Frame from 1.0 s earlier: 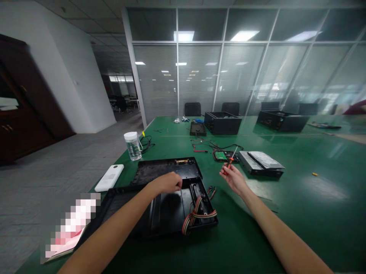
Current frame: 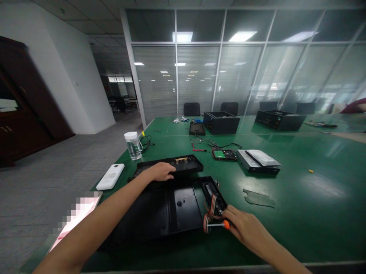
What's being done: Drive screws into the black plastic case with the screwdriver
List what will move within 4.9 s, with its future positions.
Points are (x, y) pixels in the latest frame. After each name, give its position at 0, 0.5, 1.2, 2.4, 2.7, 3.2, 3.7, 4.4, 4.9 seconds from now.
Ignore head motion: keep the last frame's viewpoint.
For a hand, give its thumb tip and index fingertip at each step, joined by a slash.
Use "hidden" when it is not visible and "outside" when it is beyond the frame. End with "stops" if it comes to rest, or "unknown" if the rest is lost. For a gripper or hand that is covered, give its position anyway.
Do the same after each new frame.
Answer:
orange-handled screwdriver: (224, 225) (223, 200) (222, 176) (216, 179) (216, 178) (216, 177) (214, 168) (210, 178) (206, 178)
black plastic case panel with ribbon cables: (162, 211) (160, 191) (158, 171) stops
black plastic cover with brass strip: (169, 167) (162, 196) (160, 205) stops
left hand: (173, 179)/(173, 176) (170, 228)/(169, 223) (166, 236)/(167, 222) (194, 191)/(193, 192) (194, 195)/(193, 197) (195, 186)/(196, 187) (195, 187)/(194, 190) (193, 188)/(195, 184) (193, 189)/(195, 183)

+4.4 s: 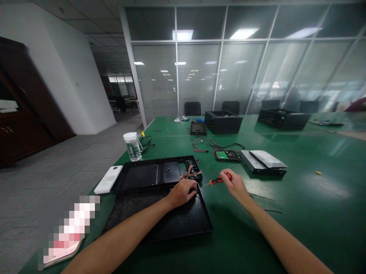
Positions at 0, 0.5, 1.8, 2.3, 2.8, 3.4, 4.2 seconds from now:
orange-handled screwdriver: (213, 182) (209, 183) (200, 178) (205, 176) (229, 180) outside hidden
black plastic case panel with ribbon cables: (158, 174) (158, 174) (158, 174) (158, 174) (158, 174) (157, 174) (160, 211)
black plastic cover with brass strip: (160, 213) (160, 214) (160, 214) (160, 215) (160, 214) (172, 230) hidden
left hand: (195, 193)/(197, 188) (195, 193)/(198, 187) (196, 194)/(197, 188) (195, 193)/(197, 189) (200, 204)/(201, 200) (168, 192)/(168, 185) (166, 256)/(167, 249)
right hand: (221, 175)/(220, 177) (209, 176)/(213, 177) (196, 166)/(203, 169) (211, 165)/(211, 170) (218, 182)/(221, 181) (233, 257)/(232, 259) unknown

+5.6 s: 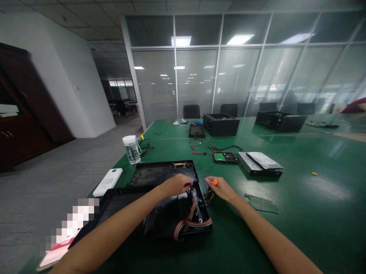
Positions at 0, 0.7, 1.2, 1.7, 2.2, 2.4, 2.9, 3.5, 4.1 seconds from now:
orange-handled screwdriver: (214, 182) (210, 172) (207, 180) (206, 183) (194, 179) (192, 177) (193, 181) (195, 179) (249, 173)
left hand: (190, 188)/(192, 188) (189, 191)/(191, 193) (189, 191)/(192, 191) (190, 191)/(193, 191) (189, 192)/(191, 192) (189, 192)/(191, 191) (189, 192)/(191, 192) (189, 191)/(191, 191) (174, 201)/(175, 201)
right hand: (207, 181)/(208, 188) (213, 178)/(214, 172) (214, 173)/(215, 178) (212, 176)/(213, 181) (192, 166)/(200, 170) (190, 168)/(197, 168) (191, 170)/(198, 168) (194, 170)/(200, 173) (234, 167)/(236, 172)

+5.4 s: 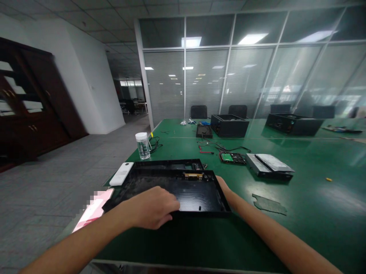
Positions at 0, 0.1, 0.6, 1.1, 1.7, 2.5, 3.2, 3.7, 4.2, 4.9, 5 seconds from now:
orange-handled screwdriver: hidden hidden (227, 182) (222, 176) (224, 177) (222, 171) (219, 180) (219, 180) (214, 180) (207, 174) (208, 176)
black plastic cover with brass strip: (170, 191) (168, 199) (169, 206) stops
left hand: (170, 220)/(171, 216) (167, 229)/(170, 225) (181, 231)/(176, 222) (200, 192)/(199, 193) (201, 200)/(199, 201) (204, 190)/(204, 192) (202, 191)/(204, 186) stops
right hand: (204, 185)/(199, 181) (204, 183)/(197, 172) (227, 180)/(224, 175) (217, 176)/(218, 183) (217, 176)/(219, 184) (224, 177)/(225, 173) (226, 172)/(225, 176) (226, 173)/(226, 177) (219, 171)/(225, 177) (204, 166)/(210, 167) (205, 167)/(214, 170)

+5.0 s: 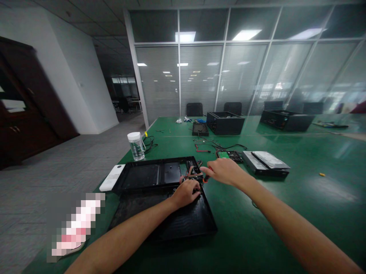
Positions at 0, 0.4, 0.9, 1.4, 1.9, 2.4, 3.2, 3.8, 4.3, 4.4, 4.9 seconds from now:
orange-handled screwdriver: (206, 179) (209, 179) (240, 159) (231, 268) (213, 223) (213, 209) (212, 190) (212, 186) (226, 177) stops
black plastic case panel with ribbon cables: (159, 174) (159, 174) (159, 174) (160, 174) (158, 172) (157, 208) stops
black plastic cover with brass strip: (164, 213) (164, 214) (165, 213) (167, 220) (169, 205) (168, 190) (166, 171) stops
left hand: (199, 194)/(199, 190) (199, 194)/(200, 190) (204, 205)/(209, 192) (172, 183)/(172, 173) (170, 189)/(170, 185) (164, 243)/(165, 237) (175, 197)/(177, 190) (181, 185)/(181, 185) (196, 188)/(198, 188) stops
right hand: (202, 169)/(212, 172) (211, 170)/(219, 177) (234, 165)/(235, 166) (229, 251)/(222, 251) (220, 221)/(215, 220) unknown

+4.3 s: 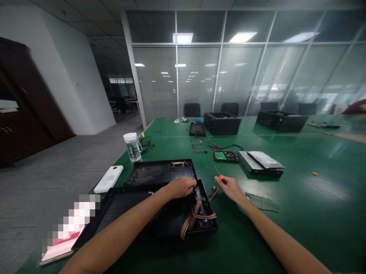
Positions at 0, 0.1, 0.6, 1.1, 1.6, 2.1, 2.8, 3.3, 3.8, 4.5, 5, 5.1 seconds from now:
orange-handled screwdriver: (221, 177) (222, 177) (222, 178) (221, 176) (221, 176) (223, 177) (211, 182) (197, 176) (196, 175) (201, 176) (244, 162) (244, 170)
left hand: (192, 188)/(194, 189) (192, 188)/(195, 189) (193, 188)/(196, 187) (193, 187)/(197, 186) (194, 188)/(196, 189) (193, 190)/(196, 189) (193, 190)/(196, 189) (193, 190)/(196, 190) (192, 191)/(195, 190) (191, 190)/(195, 189) (184, 188)/(186, 189) (178, 191)/(179, 193)
right hand: (216, 178)/(216, 185) (217, 178)/(217, 184) (216, 179)/(217, 185) (217, 179)/(218, 182) (219, 179)/(221, 183) (232, 172)/(229, 170) (221, 176)/(220, 178) (196, 172)/(199, 169) (191, 167)/(199, 166) (202, 166)/(210, 173) (233, 168)/(236, 169) (229, 170)/(234, 173)

